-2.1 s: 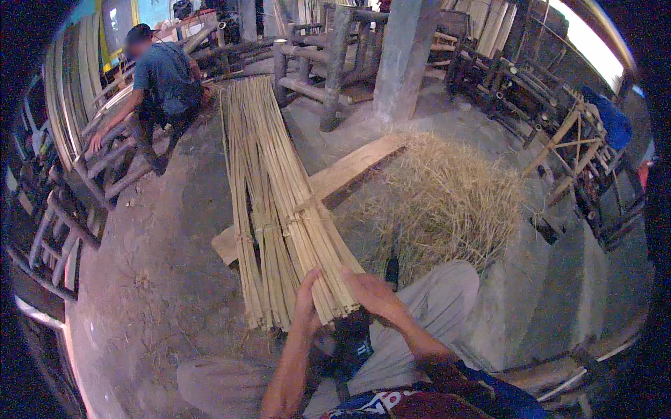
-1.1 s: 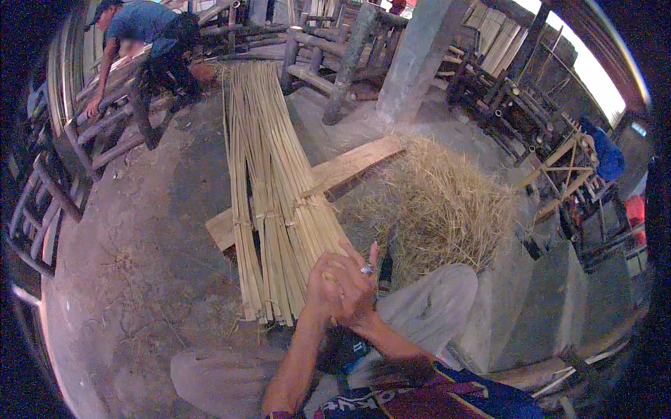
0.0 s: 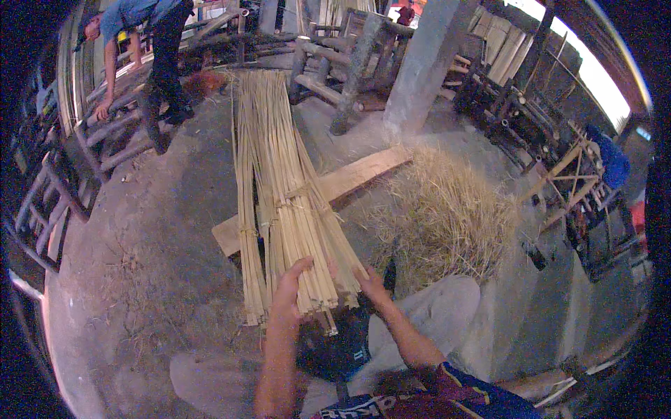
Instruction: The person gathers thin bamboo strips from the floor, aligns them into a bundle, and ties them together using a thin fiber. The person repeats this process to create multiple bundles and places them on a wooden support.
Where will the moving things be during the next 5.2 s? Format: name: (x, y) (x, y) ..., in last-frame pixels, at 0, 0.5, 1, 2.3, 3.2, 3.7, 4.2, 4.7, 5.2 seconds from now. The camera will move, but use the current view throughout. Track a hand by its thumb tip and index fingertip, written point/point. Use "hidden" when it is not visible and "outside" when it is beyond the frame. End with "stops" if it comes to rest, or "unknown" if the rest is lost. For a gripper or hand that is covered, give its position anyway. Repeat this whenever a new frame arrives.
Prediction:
tied bamboo strip bundle: (288, 202) (281, 200) (270, 200) (275, 226) (275, 226) (287, 223) stops
tied bamboo strip bundle: (302, 196) (296, 193) (285, 194) (321, 209) (356, 188) (353, 191) (355, 181) (349, 189) (331, 208)
left hand: (307, 259)/(319, 259) (291, 256)/(310, 253) (270, 252)/(293, 246) (343, 268)/(353, 269) (294, 274)/(277, 276) (320, 284)/(296, 270) (313, 283)/(308, 284) (318, 278)/(315, 279) (312, 281)/(314, 281)
right hand: (353, 270)/(358, 268) (354, 274)/(355, 270) (363, 262)/(352, 265) (375, 265)/(362, 268) (422, 253)/(418, 239) (415, 255)/(414, 240) (425, 241)/(419, 226) (409, 259)/(404, 240) (364, 283)/(370, 256)

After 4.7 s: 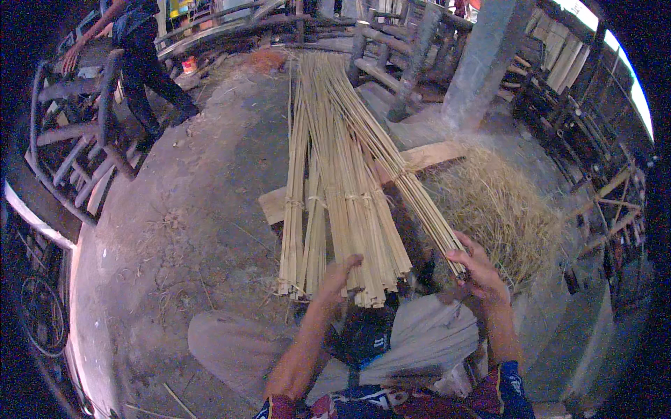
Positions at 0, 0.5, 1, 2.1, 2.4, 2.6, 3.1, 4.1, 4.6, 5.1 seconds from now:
tied bamboo strip bundle: (294, 202) (294, 202) (294, 202) (294, 202) (294, 202) (294, 202) (294, 202) (294, 202) (307, 201) (315, 200)
tied bamboo strip bundle: (316, 200) (316, 200) (316, 200) (316, 200) (316, 200) (316, 200) (316, 200) (316, 200) (316, 200) (328, 192)
tied bamboo strip bundle: (345, 197) (341, 199) (342, 206) (354, 200) (359, 198) (368, 199) (378, 200) stops
tied bamboo strip bundle: (404, 176) (384, 193) (393, 190) (391, 182) (390, 187) (384, 185) (371, 191) (374, 178) (365, 185) (373, 182)
left hand: (360, 258)/(358, 260) (354, 260)/(356, 261) (357, 274)/(360, 275) (345, 251)/(347, 250) (347, 244)/(353, 249) (349, 243)/(354, 245) (347, 245)/(347, 252) (329, 239)/(313, 231) (319, 249)/(301, 247) (355, 263)/(325, 250)
right hand: (450, 254)/(449, 236) (403, 270)/(414, 246) (419, 266)/(428, 243) (407, 255)/(414, 233) (403, 260)/(409, 237) (395, 258)/(403, 234) (363, 272)/(387, 242) (373, 250)/(390, 224) (359, 266)/(383, 239) (368, 260)/(390, 234)

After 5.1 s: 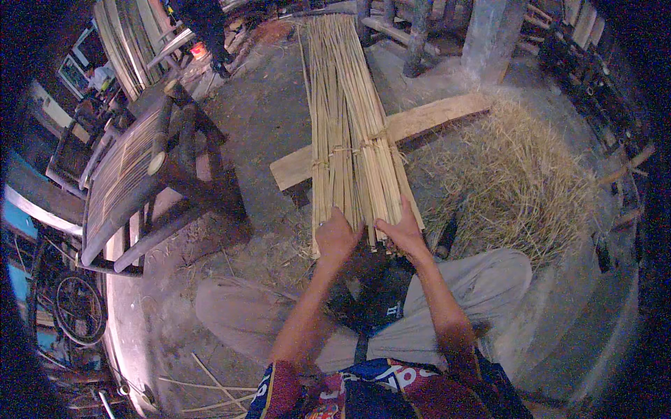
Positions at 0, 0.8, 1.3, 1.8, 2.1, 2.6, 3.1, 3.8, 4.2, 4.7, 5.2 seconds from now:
tied bamboo strip bundle: (320, 162) (321, 158) (315, 156) (319, 156) (320, 155) (319, 156) (324, 153) (333, 151) (341, 154) (324, 151) (313, 153)
tied bamboo strip bundle: (335, 153) (333, 153) (325, 152) (330, 152) (331, 151) (328, 151) (332, 149) (341, 148) (349, 151) (333, 150) (322, 152)
tied bamboo strip bundle: (349, 151) (349, 151) (349, 151) (349, 151) (349, 151) (349, 151) (349, 151) (373, 147) (374, 148) (363, 151) (363, 151)
tied bamboo strip bundle: (368, 147) (371, 142) (364, 143) (365, 130) (377, 147) (379, 145) (379, 145) (386, 144) (392, 147) (385, 145) (385, 145)
tied bamboo strip bundle: (380, 139) (377, 133) (372, 137) (377, 125) (385, 142) (383, 139) (387, 140) (393, 140) (399, 142) (392, 141) (392, 141)
black-handled knife: (450, 228) (450, 228) (450, 228) (450, 228) (450, 228) (450, 228) (450, 228) (450, 228) (450, 228) (450, 228) (442, 215)
left hand: (364, 225)/(335, 213) (339, 219)/(319, 211) (337, 216)/(322, 210) (348, 219)/(323, 204) (341, 213)/(319, 204) (339, 210)/(318, 197) (341, 214)/(318, 201) (330, 207)/(333, 212) (352, 213)/(359, 221) (330, 208)/(337, 215) (311, 206)/(307, 213)
right hand: (376, 222)/(402, 194) (369, 218)/(394, 190) (373, 225)/(395, 196) (376, 208)/(394, 181) (381, 218)/(398, 199) (390, 186)/(414, 169) (400, 197)/(396, 203) (379, 191)/(403, 178) (380, 194)/(414, 180) (457, 160)/(454, 151) (451, 236)/(456, 237)

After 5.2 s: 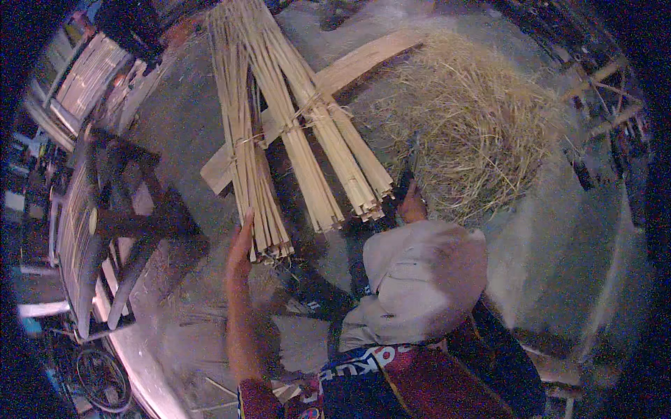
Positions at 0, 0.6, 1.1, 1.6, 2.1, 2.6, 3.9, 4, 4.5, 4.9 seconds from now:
tied bamboo strip bundle: (240, 147) (239, 148) (244, 142) (247, 143) (248, 143) (245, 141) (269, 133) (247, 149) (250, 147) (264, 139)
tied bamboo strip bundle: (252, 141) (250, 142) (256, 137) (259, 139) (261, 139) (258, 136) (283, 129) (260, 145) (262, 142) (274, 133)
black-handled knife: (407, 175) (398, 160) (431, 131) (452, 122) (477, 163) (487, 104) (475, 119) (458, 117) (431, 121) (375, 111)
pile of bamboo shavings: (474, 124) (474, 124) (478, 118) (480, 117) (484, 111) (494, 83) (530, 104) (498, 94) stops
left hand: (250, 211)/(253, 214) (269, 208)/(244, 202) (267, 213)/(244, 208) (268, 210)/(242, 206) (267, 209)/(243, 204) (269, 208)/(247, 203) (268, 223)/(250, 216) (266, 228)/(251, 221) (264, 217)/(280, 220) (300, 202)/(312, 201)
right hand: (422, 196)/(428, 195) (425, 159)/(424, 165) (449, 131)/(449, 135) (467, 131)/(474, 120) (491, 159)/(494, 153) (486, 114)/(496, 105) (465, 123)/(472, 124) (471, 124)/(477, 127) (434, 145)/(438, 139) (383, 140)/(376, 141)

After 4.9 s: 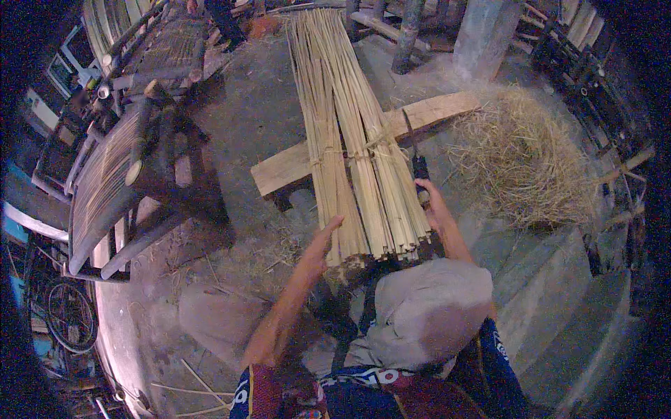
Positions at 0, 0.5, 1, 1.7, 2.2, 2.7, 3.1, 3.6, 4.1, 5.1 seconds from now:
tied bamboo strip bundle: (323, 156) (350, 163) stops
tied bamboo strip bundle: (333, 153) (360, 160) stops
tied bamboo strip bundle: (359, 156) (387, 162) stops
tied bamboo strip bundle: (379, 146) (400, 153) stops
tied bamboo strip bundle: (393, 144) (413, 151) stops
tied bamboo strip bundle: (385, 139) (407, 146) stops
black-handled knife: (417, 157) (447, 175) (398, 168) (380, 183) (379, 184) (374, 187) (384, 189) (380, 185) (378, 184) (480, 158)
handful of bamboo fiber scraps: (275, 257) (275, 257) (275, 257) (268, 269) (262, 256) (304, 199) (332, 204) (341, 238) (343, 243) (454, 156)
left hand: (340, 217)/(347, 221) (371, 229)/(378, 231) (369, 287)/(364, 289) (312, 256)/(284, 229) (275, 243)/(276, 235) (320, 198)/(313, 192) (349, 217)/(344, 199) (350, 249)/(347, 233) (346, 253)/(353, 241) (382, 138)/(378, 133)
right hand: (419, 182)/(412, 183) (443, 188)/(443, 191) (403, 195)/(423, 175) (391, 211)/(409, 179) (390, 212)/(404, 186) (383, 216)/(396, 198) (391, 218)/(404, 205) (389, 215)/(402, 207) (385, 212)/(400, 205) (469, 190)/(473, 187)

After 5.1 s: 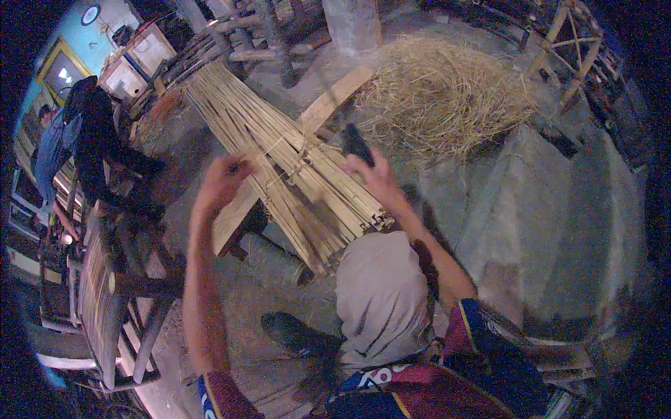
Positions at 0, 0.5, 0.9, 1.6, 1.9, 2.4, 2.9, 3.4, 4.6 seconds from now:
black-handled knife: (349, 128) (466, 122) (395, 154) (406, 171) (389, 134) (445, 135) (440, 186) (456, 126) (408, 177)
pile of bamboo shavings: (446, 97) (446, 97) (446, 97) (446, 97) (430, 93) (442, 95) (448, 101) (439, 87) (434, 81)
handful of bamboo fiber scraps: (245, 166) (397, 173) hidden hidden hidden hidden hidden hidden hidden
left hand: (249, 170)/(248, 167) (335, 162)/(336, 149) (246, 244)/(250, 235) (209, 286)/(207, 276) (208, 288)/(204, 278) (208, 305)/(209, 297) (203, 302)/(203, 293) (200, 314)/(200, 299) (248, 209)/(232, 199)
right hand: (352, 162)/(362, 156) (452, 155)/(469, 154) (419, 170)/(419, 144) (428, 167)/(426, 163) (400, 136)/(404, 138) (457, 140)/(461, 139) (455, 176)/(456, 175) (455, 139)/(463, 128) (412, 193)/(419, 187)

